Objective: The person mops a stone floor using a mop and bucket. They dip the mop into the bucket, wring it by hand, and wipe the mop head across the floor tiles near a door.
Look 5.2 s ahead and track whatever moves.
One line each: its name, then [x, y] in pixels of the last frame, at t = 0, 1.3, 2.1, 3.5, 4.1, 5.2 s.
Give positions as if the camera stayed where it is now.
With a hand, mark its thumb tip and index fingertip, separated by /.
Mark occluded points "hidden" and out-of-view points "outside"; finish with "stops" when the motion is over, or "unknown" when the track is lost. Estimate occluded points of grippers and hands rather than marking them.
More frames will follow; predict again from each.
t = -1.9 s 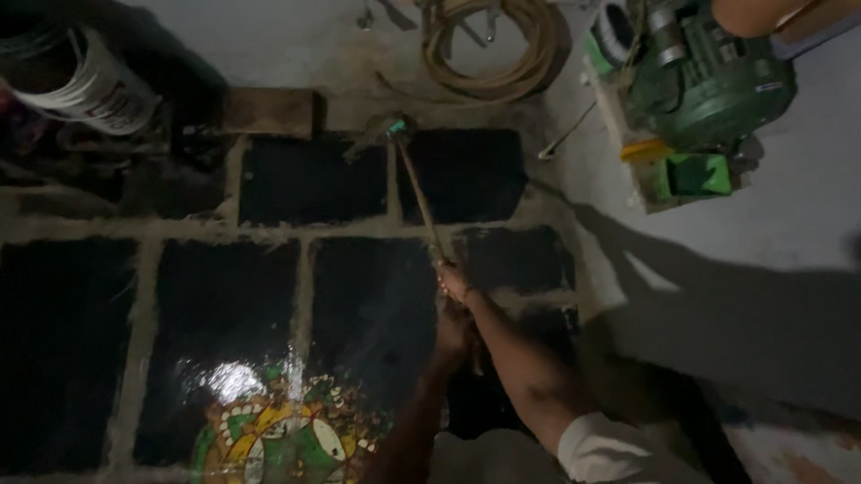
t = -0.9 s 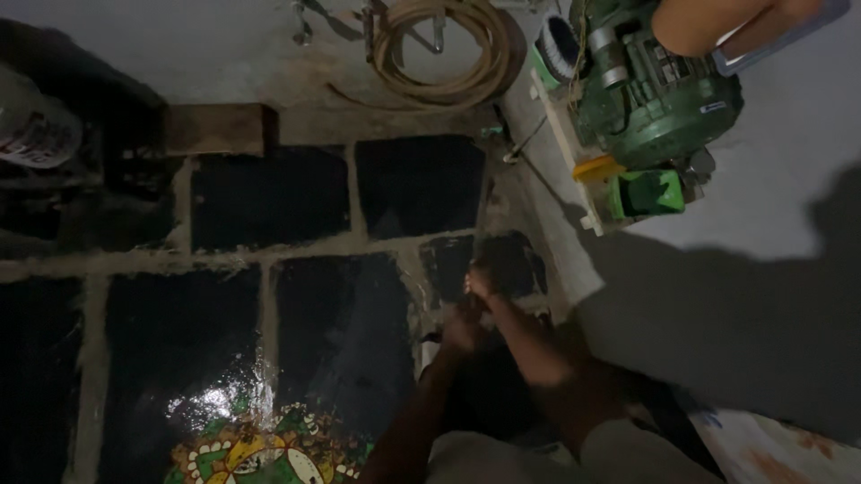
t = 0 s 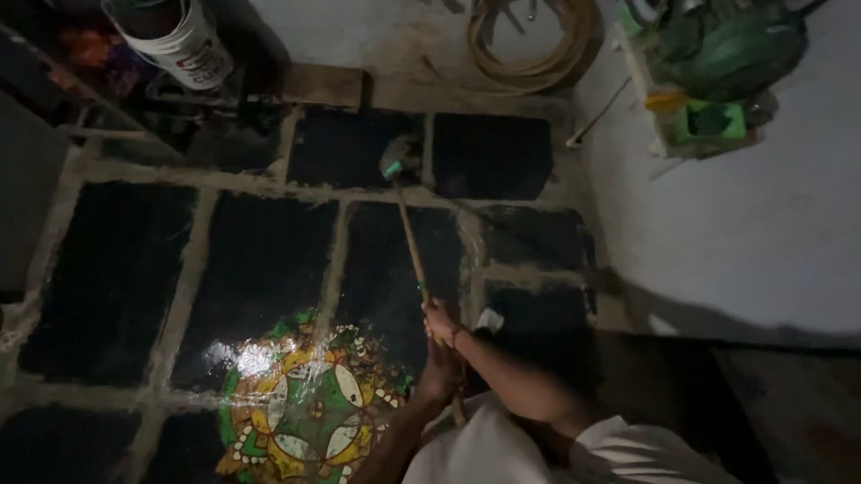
wooden-handled mop: [414, 255] [518, 281] [432, 313] [392, 338] [454, 332] [445, 333]
left hand: [456, 371]/[431, 328] [515, 370]/[524, 387] [504, 413]/[500, 397] [458, 437]/[455, 430] [499, 437]/[501, 439] [493, 447]/[480, 431]
right hand: [419, 300]/[418, 298] [505, 325]/[501, 324] [450, 354]/[448, 362] [414, 379]/[412, 384] [459, 362]/[456, 373] [458, 377]/[452, 381]

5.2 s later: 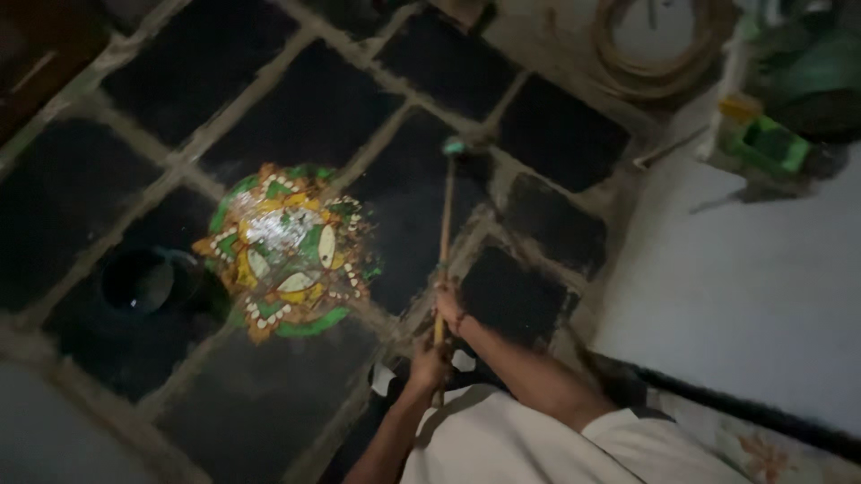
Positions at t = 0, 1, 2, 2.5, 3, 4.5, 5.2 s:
wooden-handled mop: [445, 239] [317, 183] [361, 85] [431, 156] [369, 190] [346, 100] [360, 210]
left hand: [444, 344]/[439, 332] [376, 256]/[378, 253] [387, 153]/[384, 147] [414, 251]/[411, 247] [384, 288]/[380, 281] [378, 187]/[372, 179] [369, 313]/[367, 301]
right hand: [439, 286]/[433, 289] [344, 227]/[344, 232] [373, 122]/[372, 120] [415, 196]/[412, 203] [362, 228]/[358, 238] [357, 144]/[356, 140] [367, 277]/[366, 262]

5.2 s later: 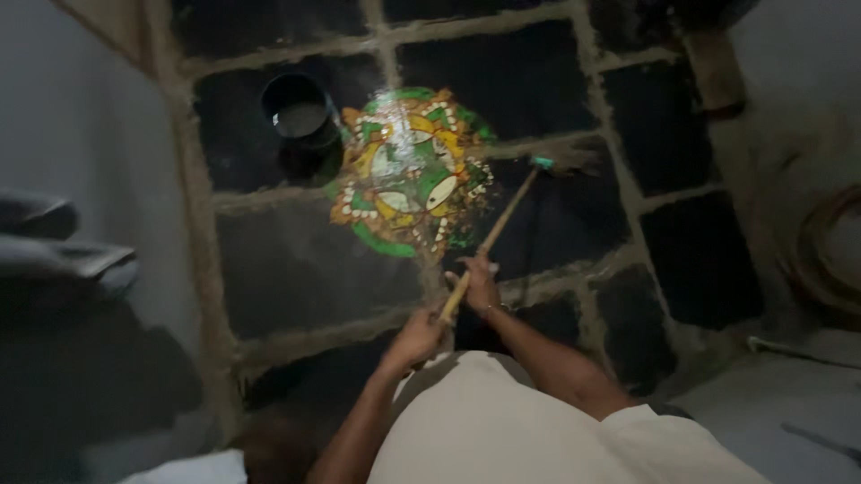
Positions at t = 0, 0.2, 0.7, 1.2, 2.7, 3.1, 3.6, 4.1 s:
wooden-handled mop: [499, 226] [443, 262] [458, 302] [631, 329] [494, 315] [614, 325] [719, 409] [684, 400]
left hand: [445, 321]/[446, 306] [409, 371]/[411, 344] [527, 418]/[521, 404] outside/[679, 480] [538, 428]/[514, 438] [620, 456]/[607, 458] outside [653, 478]/[649, 477]
right hand: [448, 277]/[457, 264] [406, 317]/[406, 298] [441, 324]/[447, 318] [594, 347]/[599, 345] [463, 334]/[472, 335] [564, 342]/[572, 343] [660, 406]/[660, 420] [615, 389]/[611, 398]

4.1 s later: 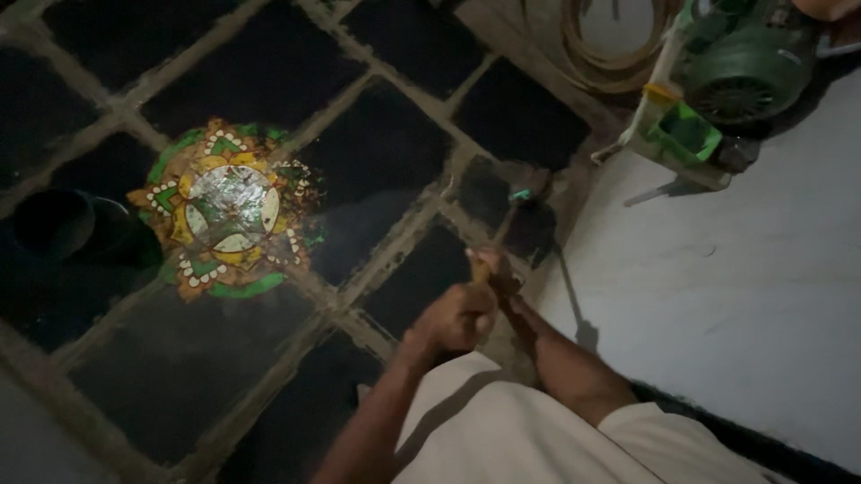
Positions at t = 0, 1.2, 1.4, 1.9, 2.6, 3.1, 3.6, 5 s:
wooden-handled mop: [499, 239] [551, 226] [549, 235] [570, 194] [586, 173] [496, 175] [532, 185] [360, 240]
left hand: [484, 320]/[481, 322] [516, 316]/[519, 316] [522, 341]/[516, 337] [561, 249]/[558, 248] [585, 255]/[584, 251] [498, 265]/[494, 269] [533, 281]/[537, 272] [305, 305]/[294, 316]
right hand: [466, 267]/[473, 275] [520, 246]/[522, 262] [505, 273]/[512, 275] [537, 218]/[533, 206] [557, 198]/[556, 197] [464, 213]/[461, 214] [501, 228]/[501, 223] [334, 251]/[338, 242]

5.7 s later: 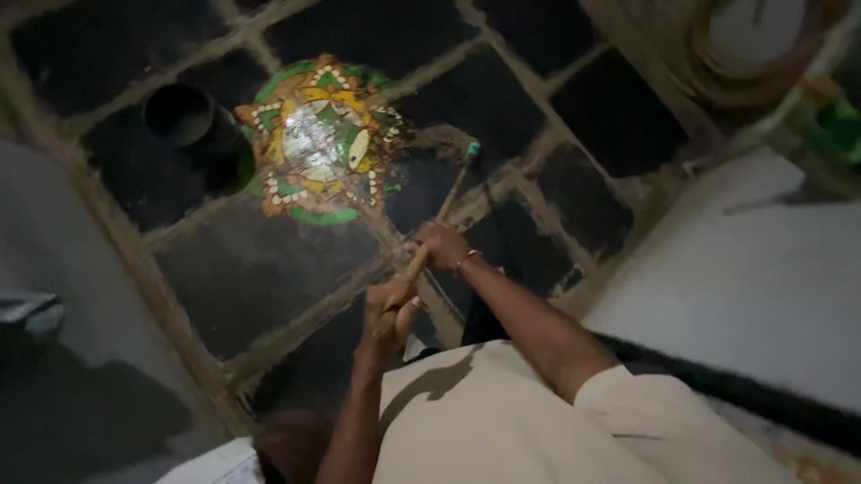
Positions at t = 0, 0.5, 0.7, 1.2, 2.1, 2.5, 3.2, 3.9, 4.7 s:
wooden-handled mop: [440, 219] [551, 256] [585, 291] [526, 279] [428, 265] [555, 297] [591, 288] [271, 361] [351, 286]
left hand: [416, 302]/[397, 303] [534, 322]/[510, 321] [542, 330]/[525, 334] [464, 312]/[463, 320] [393, 360]/[379, 372] [505, 337]/[497, 344] [576, 365]/[560, 360] outside [360, 391]/[344, 404]
right hand: [415, 249]/[413, 248] [502, 264]/[518, 275] [519, 292]/[538, 312] [470, 284]/[473, 289] [394, 300]/[398, 296] [503, 301]/[513, 310] [543, 291]/[555, 302] [276, 389]/[293, 374] [346, 317]/[361, 309]

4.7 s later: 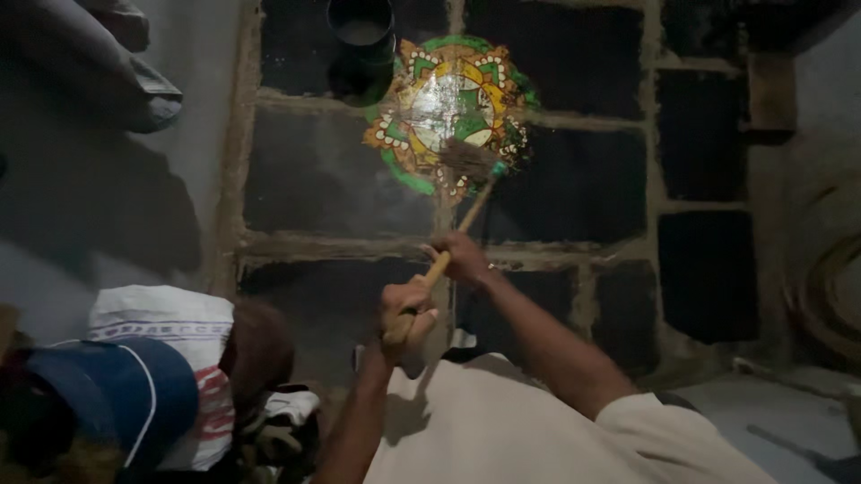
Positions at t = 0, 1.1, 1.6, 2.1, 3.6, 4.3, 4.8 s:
wooden-handled mop: [463, 229] [209, 255] [269, 248] [386, 210] [131, 165] [213, 66] [201, 141]
left hand: [431, 314]/[411, 314] [189, 362]/[185, 371] [241, 356]/[224, 374] [328, 290]/[320, 301] [129, 251]/[126, 274] [207, 155]/[199, 168] [147, 249]/[142, 267]
right hand: [424, 250]/[438, 254] [222, 292]/[237, 283] [288, 274]/[294, 269] [371, 236]/[389, 239] [156, 221]/[176, 215] [237, 103]/[246, 114] [200, 202]/[224, 200]

